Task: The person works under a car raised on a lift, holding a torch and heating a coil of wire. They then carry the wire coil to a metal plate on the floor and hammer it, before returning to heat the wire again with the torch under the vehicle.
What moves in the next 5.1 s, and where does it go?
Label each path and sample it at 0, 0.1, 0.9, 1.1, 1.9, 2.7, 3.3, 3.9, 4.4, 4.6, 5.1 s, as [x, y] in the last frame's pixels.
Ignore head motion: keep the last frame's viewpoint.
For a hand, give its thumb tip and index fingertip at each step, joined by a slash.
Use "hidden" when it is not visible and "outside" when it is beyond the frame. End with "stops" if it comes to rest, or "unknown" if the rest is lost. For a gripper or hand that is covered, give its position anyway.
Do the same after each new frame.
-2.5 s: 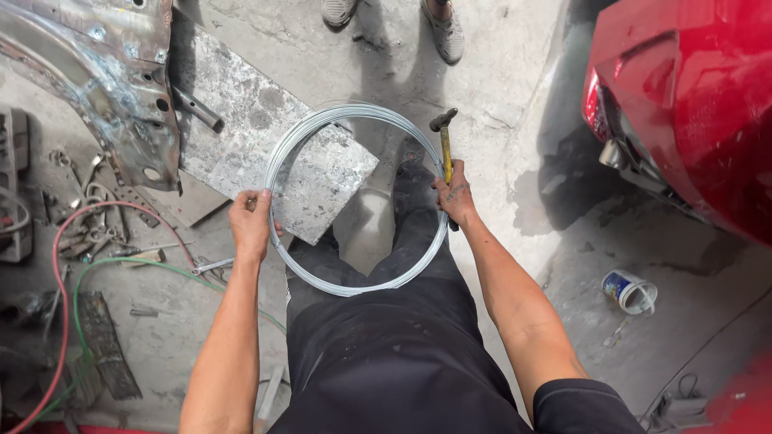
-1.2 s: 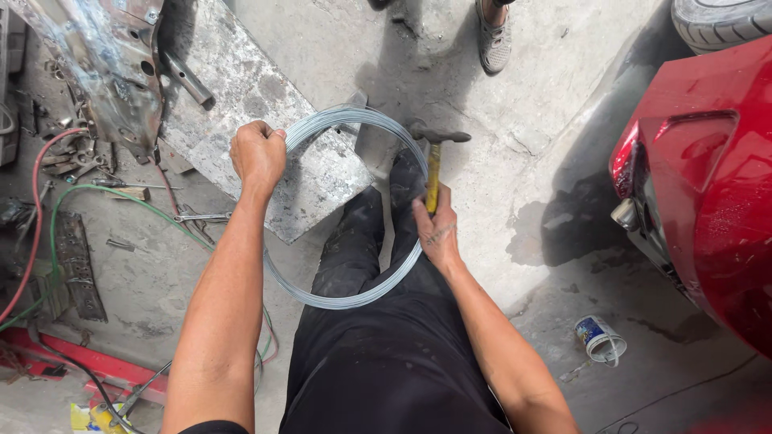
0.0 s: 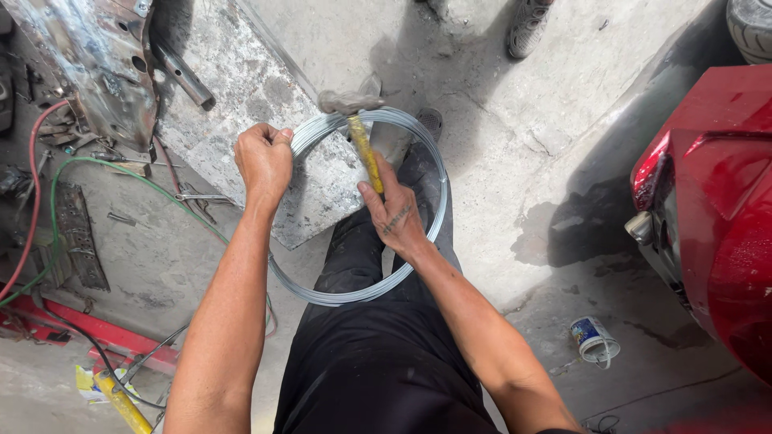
coil of silver wire: [356, 206] [355, 203] [356, 193] [356, 192] [357, 191] [358, 187] [359, 184] [359, 181] stops
yellow-handled hammer: [365, 152] [356, 150] [352, 152] [400, 94] [351, 138] [468, 152] [349, 121] [486, 149] [346, 139] [389, 101] [400, 137]
right hand: [365, 182]/[376, 151] [362, 182]/[372, 154] [365, 165]/[371, 165] [394, 154]/[389, 146] [368, 160]/[372, 165] [383, 156]/[384, 158] [358, 162]/[364, 163] [386, 155]/[392, 156] [359, 157]/[368, 159] [379, 157]/[385, 159] [365, 159]/[374, 161]

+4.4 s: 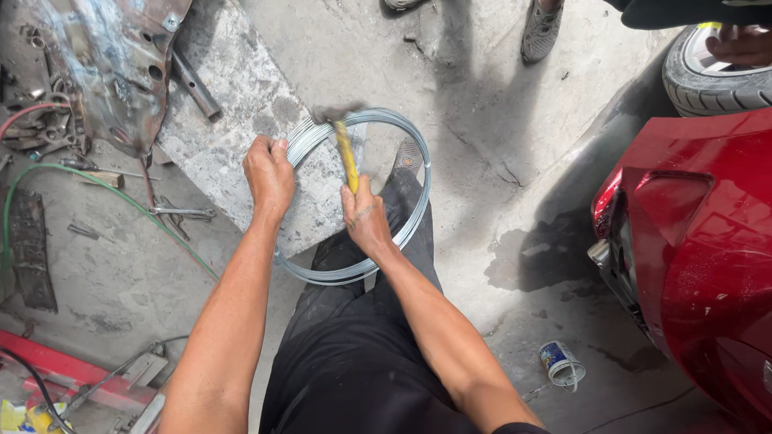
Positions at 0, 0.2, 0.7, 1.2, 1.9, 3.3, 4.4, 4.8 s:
yellow-handled hammer: [346, 157] [389, 124] [395, 158] [358, 136] [350, 135] [341, 149] [385, 141] [343, 141]
right hand: [358, 174]/[365, 176] [377, 174]/[382, 177] [362, 176]/[370, 178] [355, 173]/[362, 175] [348, 175]/[359, 177] [339, 175]/[348, 177] [360, 167]/[364, 172] [356, 162]/[360, 170]

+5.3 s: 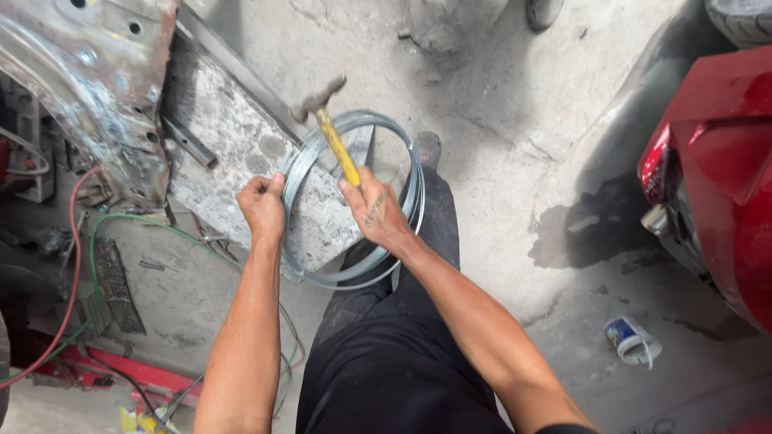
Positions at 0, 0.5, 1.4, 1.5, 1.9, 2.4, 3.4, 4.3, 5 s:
coil of silver wire: [352, 199] [352, 200] [368, 242] [369, 251] [370, 264] [333, 380] [301, 414] [362, 370] outside
yellow-handled hammer: [337, 145] [366, 123] [352, 166] [358, 178] [362, 218] [322, 356] [272, 387] [291, 413] [327, 295]
left hand: [281, 171]/[282, 187] [277, 175]/[284, 192] [318, 246]/[313, 261] [322, 250]/[317, 265] [329, 282]/[331, 274] [313, 371]/[329, 359] [288, 404]/[292, 390] [360, 382]/[368, 373] outside
right hand: [341, 186]/[350, 189] [370, 168]/[377, 160] [372, 217]/[371, 194] [375, 227]/[377, 204] [389, 257]/[388, 233] [393, 367]/[366, 343] [358, 385]/[341, 361] [380, 391]/[353, 370] [360, 301]/[357, 271]

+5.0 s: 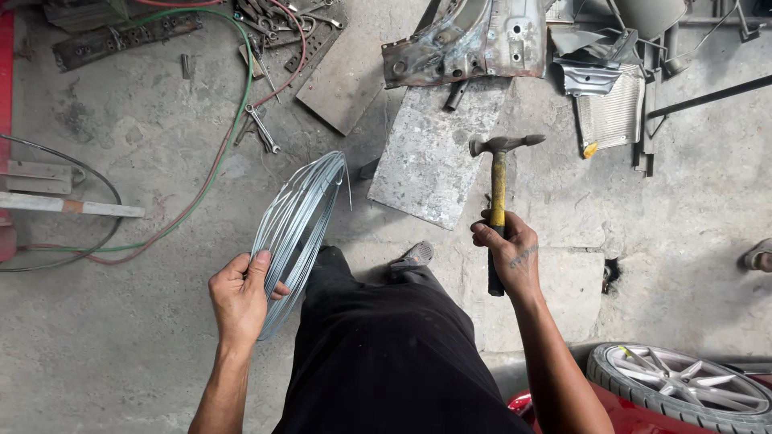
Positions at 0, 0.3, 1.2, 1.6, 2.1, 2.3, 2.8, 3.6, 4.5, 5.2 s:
coil of silver wire: [298, 241] [231, 224] [146, 234] [33, 159] outside outside outside outside outside outside
yellow-handled hammer: [498, 200] [415, 223] [323, 182] [232, 143] outside outside outside stops
left hand: [265, 250]/[274, 272] [189, 232]/[202, 254] [85, 248]/[103, 254] outside outside outside outside outside outside outside
right hand: [478, 227]/[483, 218] [410, 240]/[409, 238] [332, 204]/[334, 202] [242, 162]/[248, 147] outside outside outside outside outside outside

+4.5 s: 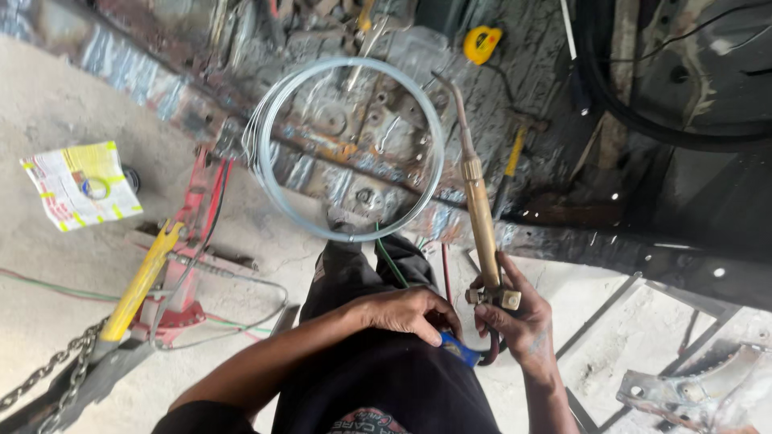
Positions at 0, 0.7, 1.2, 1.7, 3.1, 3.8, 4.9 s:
brass gas torch: [478, 203] [394, 215] [335, 196] [341, 197] [361, 272] [460, 220] [344, 214]
blue lighter: [456, 348] [332, 264] [360, 302] [349, 287] [239, 207] [377, 164] [398, 165]
left hand: [437, 340]/[454, 333] [355, 284]/[348, 273] [354, 303]/[367, 289] [358, 295]/[367, 293] [221, 196]/[251, 210] [386, 165]/[384, 139] [281, 203]/[282, 201]
right hand: [482, 308]/[501, 255] [416, 335]/[435, 277] [371, 318]/[378, 259] [376, 314]/[386, 259] [420, 376]/[415, 320] [469, 335]/[493, 282] [416, 299]/[404, 253]

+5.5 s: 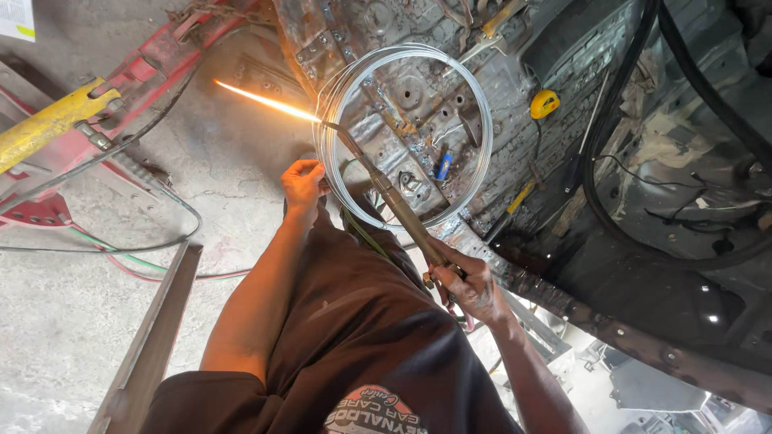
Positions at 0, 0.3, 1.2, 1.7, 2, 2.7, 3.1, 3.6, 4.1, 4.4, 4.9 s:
brass gas torch: [397, 204] [384, 198] [383, 194] [391, 194] [393, 195] [388, 194] stops
right hand: [429, 266]/[425, 232] [410, 255]/[408, 219] [405, 263]/[410, 218] [417, 272]/[421, 227] stops

